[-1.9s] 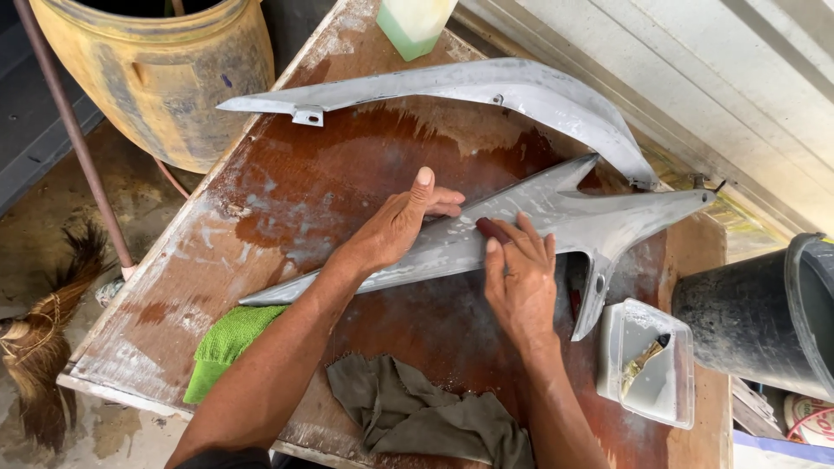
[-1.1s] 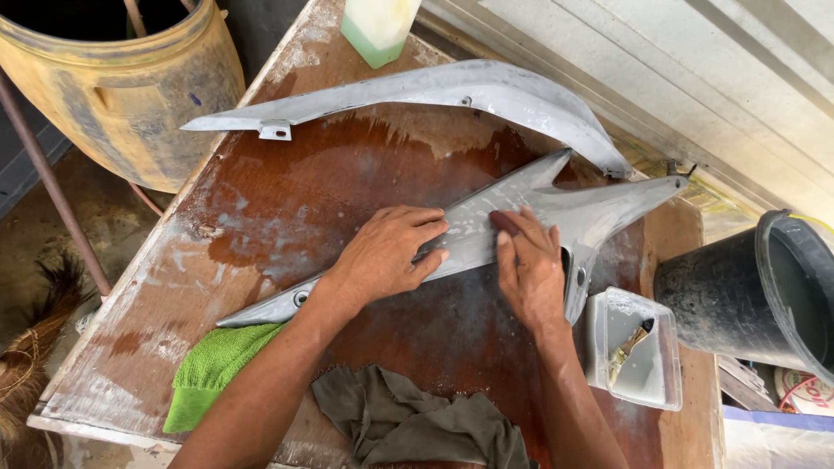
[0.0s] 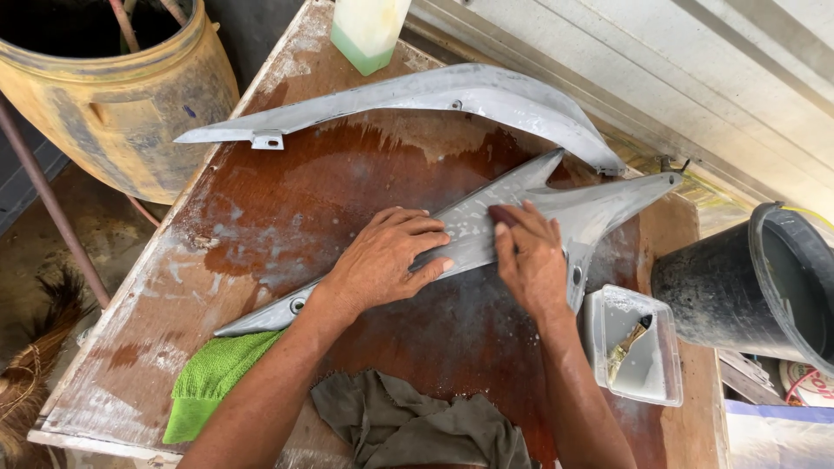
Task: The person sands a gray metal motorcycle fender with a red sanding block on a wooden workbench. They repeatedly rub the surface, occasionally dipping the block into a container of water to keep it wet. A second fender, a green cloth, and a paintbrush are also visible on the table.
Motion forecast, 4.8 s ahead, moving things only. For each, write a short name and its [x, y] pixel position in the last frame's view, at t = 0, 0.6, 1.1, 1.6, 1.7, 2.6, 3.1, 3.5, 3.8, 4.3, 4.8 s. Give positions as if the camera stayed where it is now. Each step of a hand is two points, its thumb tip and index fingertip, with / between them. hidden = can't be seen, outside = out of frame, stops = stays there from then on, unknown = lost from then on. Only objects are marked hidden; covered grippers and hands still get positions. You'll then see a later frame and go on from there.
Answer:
red sanding block: [502, 215] [470, 224] [476, 211] [459, 217] [470, 210] [544, 196] [528, 205] [521, 215] [518, 218] [576, 219] [556, 220]
forked gray motorcycle fender: [467, 232] [461, 238] [460, 238] [458, 239] [460, 239] [489, 227] [492, 228] [493, 230] [495, 231] [516, 226] [518, 225]
left hand: [443, 263]/[447, 243] [446, 261]/[444, 239] [443, 259]/[442, 237] [445, 258]/[442, 236] [446, 260]/[443, 237] [451, 260]/[446, 235] [450, 258]/[449, 232] [453, 255]/[451, 230] [451, 258]/[449, 231] [450, 260]/[452, 237] [493, 249]/[487, 221]
right hand: [500, 224]/[492, 235] [472, 235]/[473, 248] [478, 220]/[477, 229] [459, 229]/[458, 243] [473, 223]/[473, 238] [544, 203]/[532, 210] [526, 211]/[522, 228] [521, 223]/[515, 241] [520, 228]/[511, 247] [574, 225]/[569, 247] [548, 228]/[546, 245]

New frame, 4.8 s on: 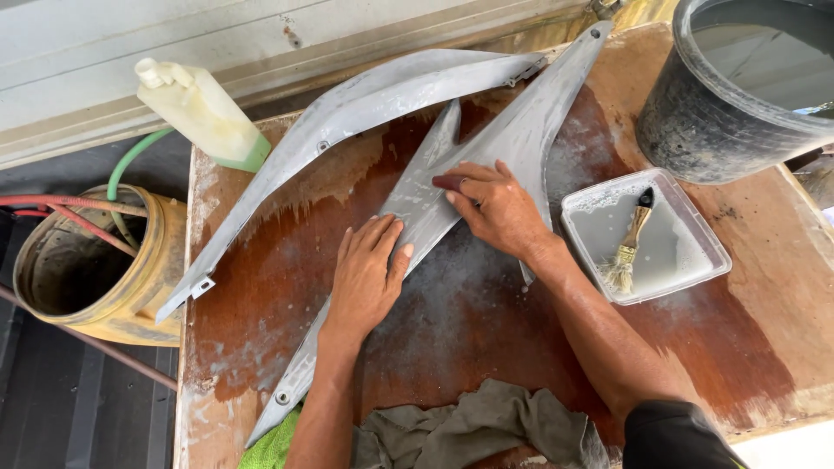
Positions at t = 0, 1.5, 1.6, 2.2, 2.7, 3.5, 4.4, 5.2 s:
red sanding block: [448, 182] [442, 198] [435, 204] [434, 203] [439, 197] [468, 168] [464, 168] [444, 187]
right hand: [444, 196]/[458, 209] [442, 213]/[449, 219] [437, 217]/[446, 224] [433, 215]/[448, 226] [437, 210]/[452, 222] [466, 178]/[473, 191] [461, 180]/[471, 193] [442, 197]/[451, 209]

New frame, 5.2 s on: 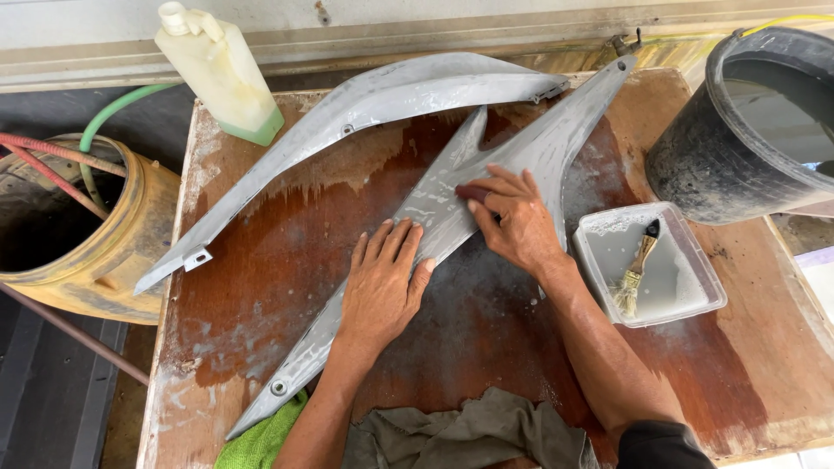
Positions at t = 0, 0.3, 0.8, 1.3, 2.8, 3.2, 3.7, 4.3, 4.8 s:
red sanding block: [470, 193] [460, 200] [457, 194] [450, 194] [456, 184] [442, 200] stops
forked gray motorcycle fender: [444, 215] [440, 215] [435, 218] [434, 220] stops
right hand: [468, 202]/[474, 216] [458, 209]/[469, 225] [454, 205]/[463, 217] [450, 206]/[459, 220] [453, 197]/[465, 215] [441, 208]/[455, 228] [448, 208]/[461, 228] [446, 209]/[461, 228] [447, 211]/[453, 227]

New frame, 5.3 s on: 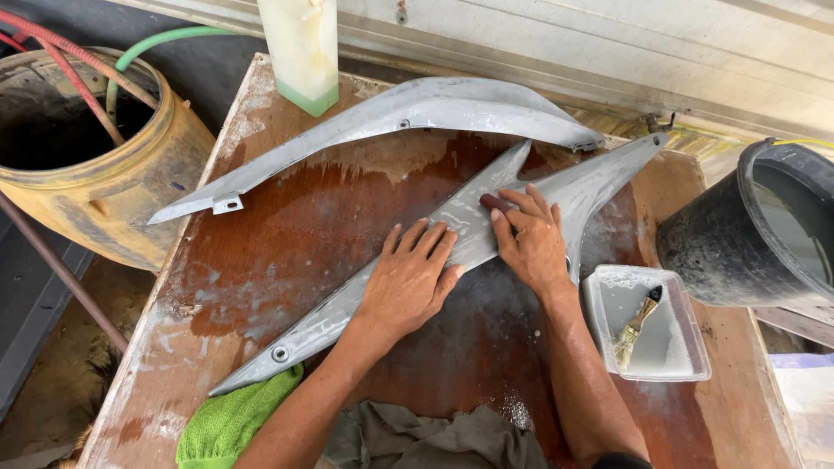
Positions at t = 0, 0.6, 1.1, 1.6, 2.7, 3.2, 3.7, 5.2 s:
red sanding block: [494, 203] [490, 203] [480, 207] [468, 202] [478, 188] [466, 208] [491, 202] [475, 210]
right hand: [495, 213]/[497, 230] [491, 211]/[497, 230] [478, 218]/[480, 234] [470, 213]/[475, 228] [481, 203]/[483, 217] [471, 219]/[475, 236] [494, 212]/[499, 229] [477, 220]/[483, 240]

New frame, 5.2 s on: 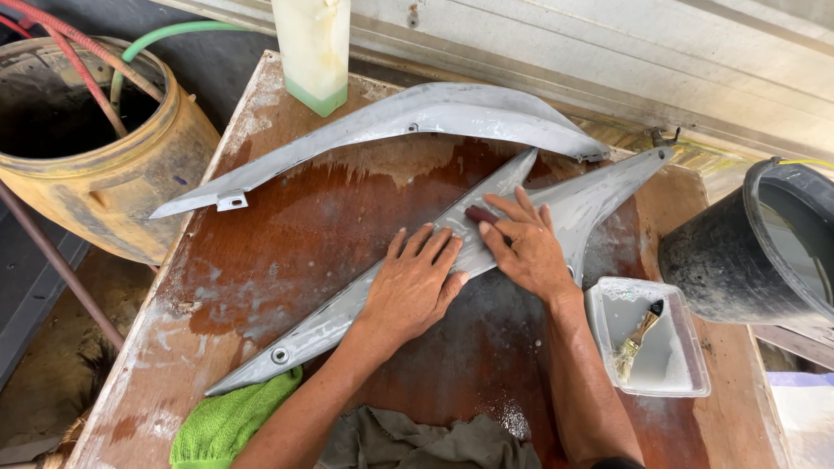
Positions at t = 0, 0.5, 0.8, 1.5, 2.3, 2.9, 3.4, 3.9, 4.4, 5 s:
red sanding block: [480, 215] [476, 206] [472, 205] [464, 210] [466, 221] [484, 229] [455, 244] [465, 235] [468, 225] [461, 225]
forked gray motorcycle fender: [469, 241] [470, 241] [469, 241] [469, 241] [461, 242] [457, 245] [451, 248] stops
left hand: [464, 275]/[456, 239] [463, 274]/[456, 239] [463, 273]/[456, 238] [464, 273]/[456, 239] [449, 260]/[438, 235] [431, 236]/[432, 222] [428, 233]/[434, 227] stops
right hand: [481, 225]/[486, 245] [478, 217]/[486, 230] [475, 216]/[483, 230] [469, 220]/[474, 234] [471, 236]/[477, 250] [486, 236]/[483, 250] [455, 256]/[458, 267] [469, 245]/[468, 256] [470, 232]/[474, 248] [463, 231]/[468, 249]

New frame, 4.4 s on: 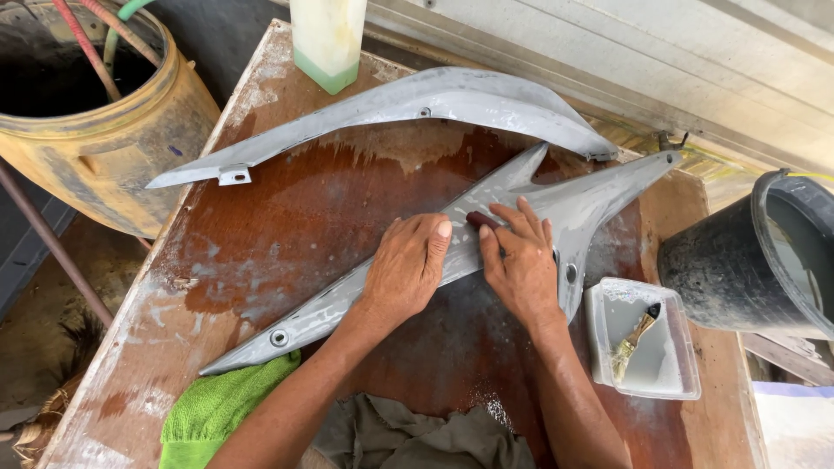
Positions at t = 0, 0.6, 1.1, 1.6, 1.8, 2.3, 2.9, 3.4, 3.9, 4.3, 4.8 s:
red sanding block: [481, 221] [474, 220] [466, 222] [499, 210] [474, 222] [466, 225] [466, 223] [483, 211] [467, 215] [469, 210] [476, 214]
right hand: [483, 229]/[485, 245] [476, 227]/[478, 246] [471, 228]/[473, 251] [501, 218]/[500, 239] [476, 235]/[475, 245] [466, 236]/[473, 254] [465, 234]/[474, 260] [483, 223]/[489, 245] [468, 226]/[469, 243] [472, 219]/[472, 236] [477, 225]/[476, 234]

